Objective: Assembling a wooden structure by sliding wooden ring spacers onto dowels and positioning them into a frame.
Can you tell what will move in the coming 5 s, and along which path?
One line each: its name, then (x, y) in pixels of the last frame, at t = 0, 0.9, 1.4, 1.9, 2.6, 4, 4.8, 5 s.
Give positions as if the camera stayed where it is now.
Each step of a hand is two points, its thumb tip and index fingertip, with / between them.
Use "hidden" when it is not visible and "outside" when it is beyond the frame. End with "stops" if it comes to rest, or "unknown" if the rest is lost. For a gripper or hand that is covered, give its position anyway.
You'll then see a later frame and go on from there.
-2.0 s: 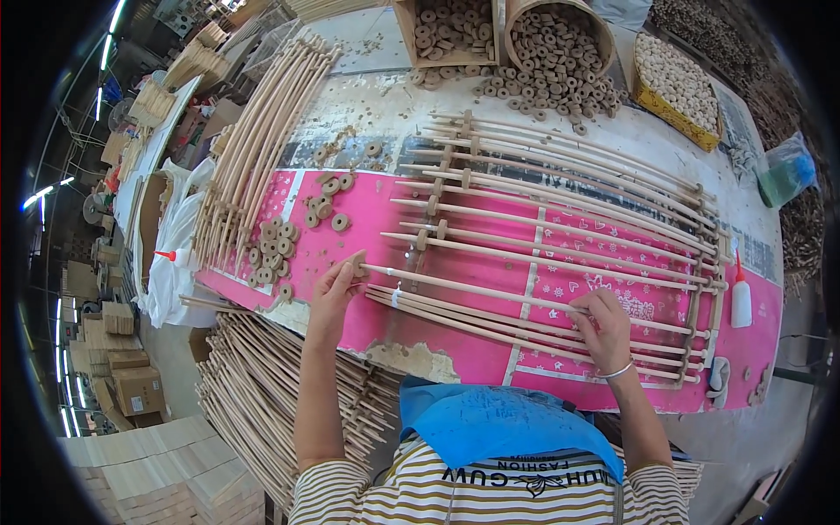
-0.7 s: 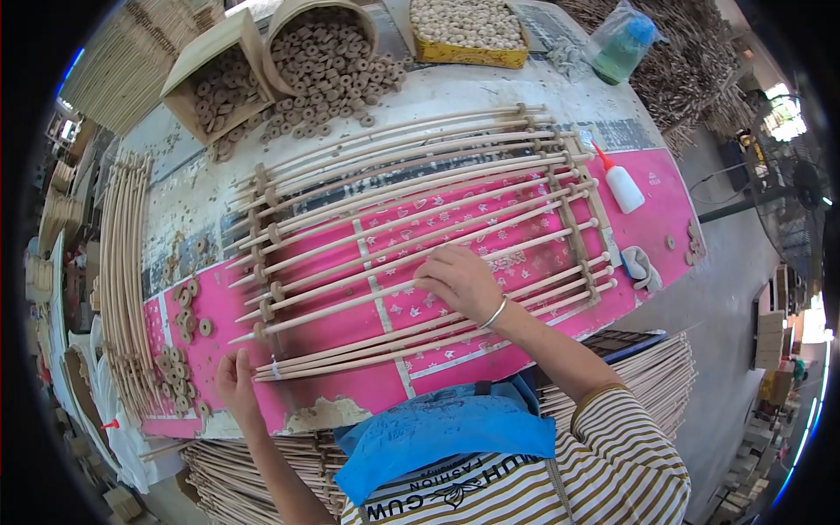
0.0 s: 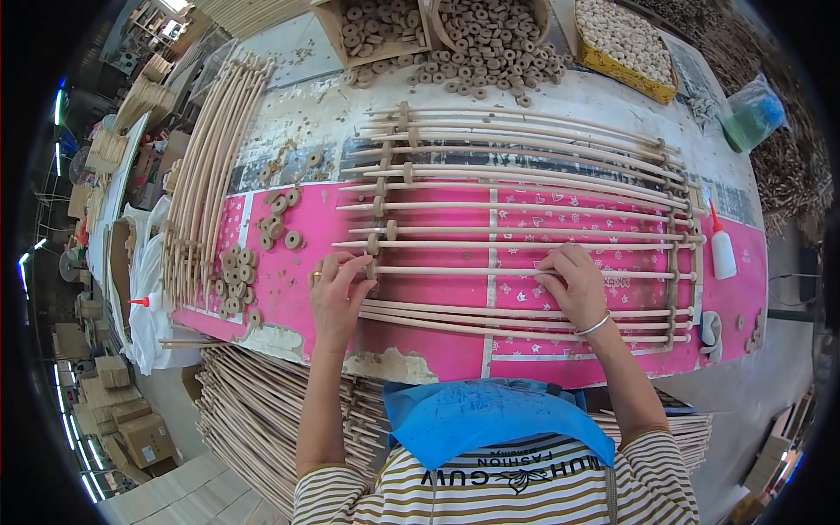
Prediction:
long wooden dowel with ball end: (518, 272) (525, 207) stops
long wooden dowel with ball end: (521, 314) (521, 314) (521, 314) (511, 314) (503, 298) (499, 284) (507, 273) (505, 273)
brown wooden ring spacer: (371, 270) (379, 206) stops
brown wooden ring spacer: (294, 240) (294, 240) (296, 241) (307, 263) (316, 284) (350, 274) (370, 267) (370, 270)
left hand: (371, 283)/(365, 259) (309, 268)/(295, 248) (302, 251)/(290, 228) (310, 269)/(302, 259) (303, 283)/(316, 282) (341, 272)/(352, 273) (366, 283)/(358, 253) (370, 283)/(364, 259)
right hand: (540, 277)/(547, 269) (564, 212)/(565, 203) (565, 212)/(567, 201) (531, 318)/(534, 307) (537, 306)/(538, 299) (521, 290)/(528, 283) (527, 278)/(532, 273) (526, 276)/(531, 271)

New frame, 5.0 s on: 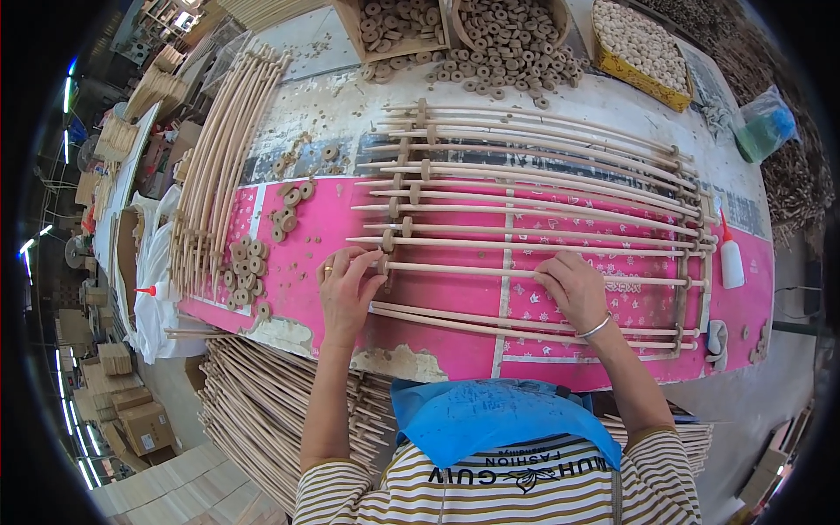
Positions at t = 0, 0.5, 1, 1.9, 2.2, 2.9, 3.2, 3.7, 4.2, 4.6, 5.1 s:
long wooden dowel with ball end: (518, 273) (542, 275) (539, 271) (546, 176) (536, 174) (535, 196) stops
long wooden dowel with ball end: (520, 323) (520, 323) (520, 323) (520, 323) (520, 323) (520, 323) (520, 323) (512, 310) (512, 304) (515, 297) (523, 283)
brown wooden ring spacer: (383, 265) (362, 261) (365, 262) (428, 171) (426, 175) (419, 194) stops
brown wooden ring spacer: (331, 154) (331, 154) (331, 154) (331, 154) (331, 154) (322, 206) (318, 231) (324, 281) (338, 279) (363, 274) (380, 267)
left hand: (384, 278)/(379, 253) (373, 276)/(369, 252) (374, 277)/(370, 252) (330, 255)/(309, 230) (311, 218)/(294, 196) (330, 165)/(330, 155) (324, 238)/(318, 221) (315, 279)/(322, 267) (328, 273)/(325, 255) (357, 269)/(324, 243) (375, 266)/(340, 236)
right hand: (540, 277)/(545, 272) (534, 278)/(540, 267) (537, 274)/(544, 267) (593, 176)/(597, 172) (589, 176)/(592, 172) (548, 308)/(549, 298) (541, 330)/(543, 321) (544, 322)/(545, 315) (544, 318)/(547, 310) (543, 310)/(548, 302) (543, 293)/(552, 284)

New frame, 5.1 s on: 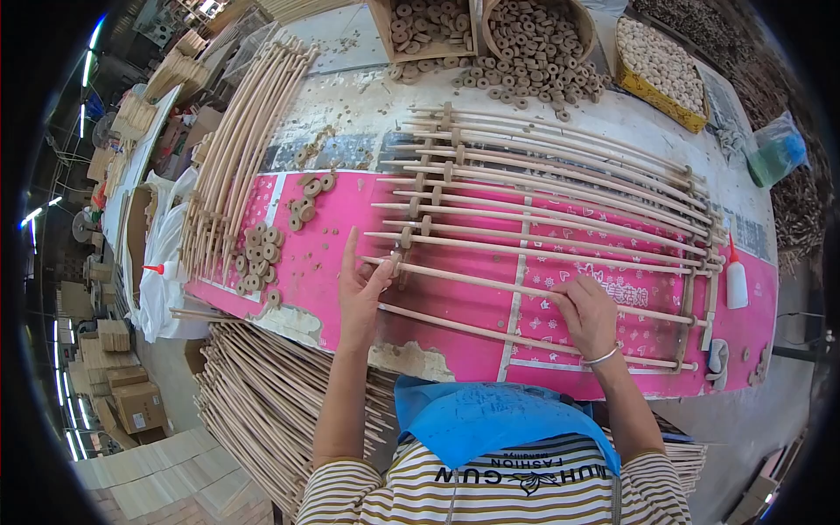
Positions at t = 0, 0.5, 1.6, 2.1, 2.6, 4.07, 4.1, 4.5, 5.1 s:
long wooden dowel with ball end: (532, 291) (545, 284) (536, 280) (541, 243) (549, 209) stops
long wooden dowel with ball end: (522, 340) (522, 340) (522, 340) (522, 340) (522, 340) (517, 315) (516, 314) (517, 313) (526, 295)
brown wooden ring spacer: (395, 264) (406, 257) (396, 261) (427, 226) (445, 190) stops
brown wooden ring spacer: hidden hidden hidden hidden hidden (338, 254) (342, 254) (345, 264) (382, 267)
left hand: (390, 262)/(357, 231) (403, 272)/(400, 245) (397, 273)/(392, 249) (371, 257)/(350, 229) (367, 266)/(352, 242) (338, 256)/(332, 244) (339, 259)/(334, 246) (347, 268)/(341, 254) (383, 276)/(377, 256)
right hand: (553, 300)/(562, 292) (554, 291)/(562, 284) (558, 285)/(566, 276) (586, 253)/(590, 246) (601, 219)/(605, 214) (549, 334)/(554, 326) (549, 332)/(554, 325) (547, 327)/(551, 320) (551, 304)/(558, 299)

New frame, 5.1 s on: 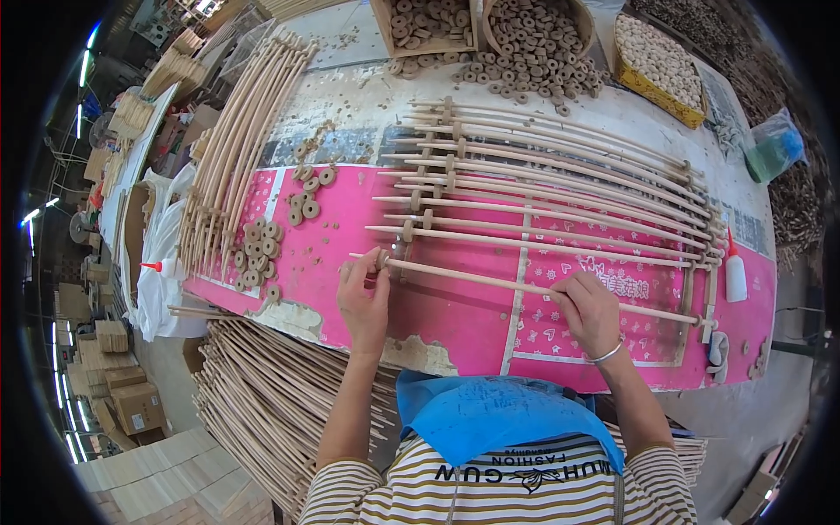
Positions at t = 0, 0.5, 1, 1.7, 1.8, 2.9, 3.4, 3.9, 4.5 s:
long wooden dowel with ball end: (528, 287) (537, 274) (562, 276) (553, 270) (547, 268) (649, 258) stops
brown wooden ring spacer: (383, 260) (398, 256) (401, 251) (407, 250) (404, 252) (410, 256) hidden hidden hidden
left hand: (384, 270)/(378, 250) (398, 266)/(394, 246) (393, 264)/(389, 244) (403, 260)/(398, 244) (401, 264)/(396, 245) (497, 257)/(509, 233) (505, 246)/(516, 232) (616, 353)/(637, 350) (617, 350)/(641, 334)
right hand: (553, 297)/(560, 292) (557, 280)/(565, 275) (544, 278)/(553, 267) (548, 274)/(555, 271) (549, 272)/(555, 267) (572, 342)/(578, 334) (561, 342)/(567, 330) (630, 392)/(631, 385) (626, 397)/(626, 391)

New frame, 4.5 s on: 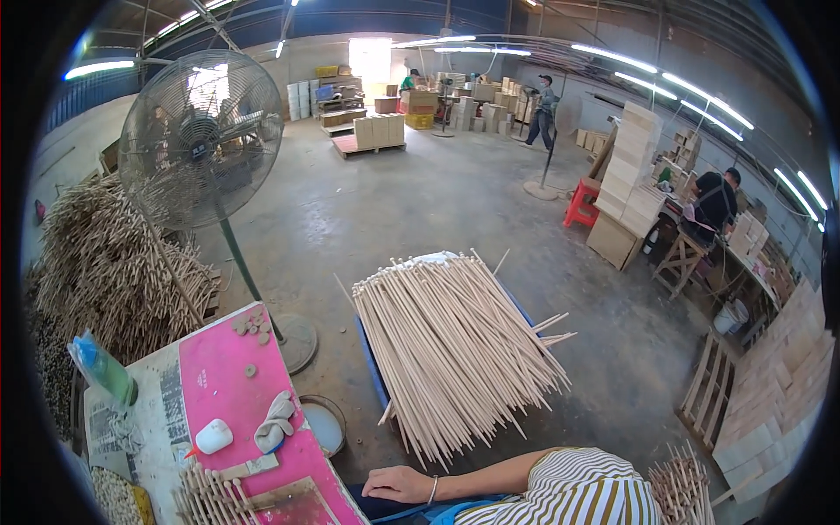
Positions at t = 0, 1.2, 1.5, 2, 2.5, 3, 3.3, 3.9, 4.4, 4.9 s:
right hand: (370, 496)/(366, 495) outside outside outside outside outside outside outside outside outside

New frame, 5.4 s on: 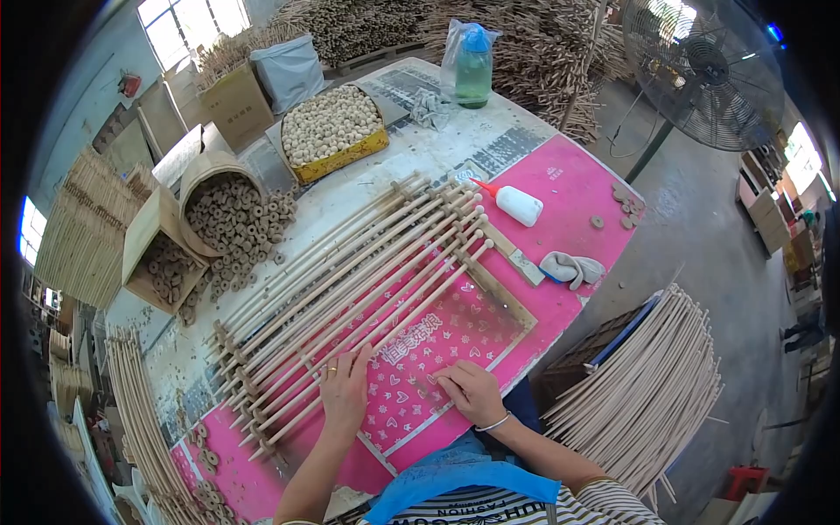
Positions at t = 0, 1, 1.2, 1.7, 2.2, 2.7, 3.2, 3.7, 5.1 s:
left hand: (362, 371)/(367, 344) (290, 270)/(299, 252) (300, 267)/(309, 249) (293, 269)/(292, 251) (491, 402)/(509, 375) (536, 451)/(560, 426) (560, 470)/(594, 451) (579, 469)/(595, 444) (197, 428)/(186, 421)
right hand: (441, 380)/(439, 375) (440, 387)/(439, 382) (445, 385)/(444, 379) (431, 382)/(431, 375) (444, 357)/(437, 358) (418, 374)/(425, 376) (411, 381)/(416, 383) (423, 396)/(422, 388) (460, 353)/(458, 353)

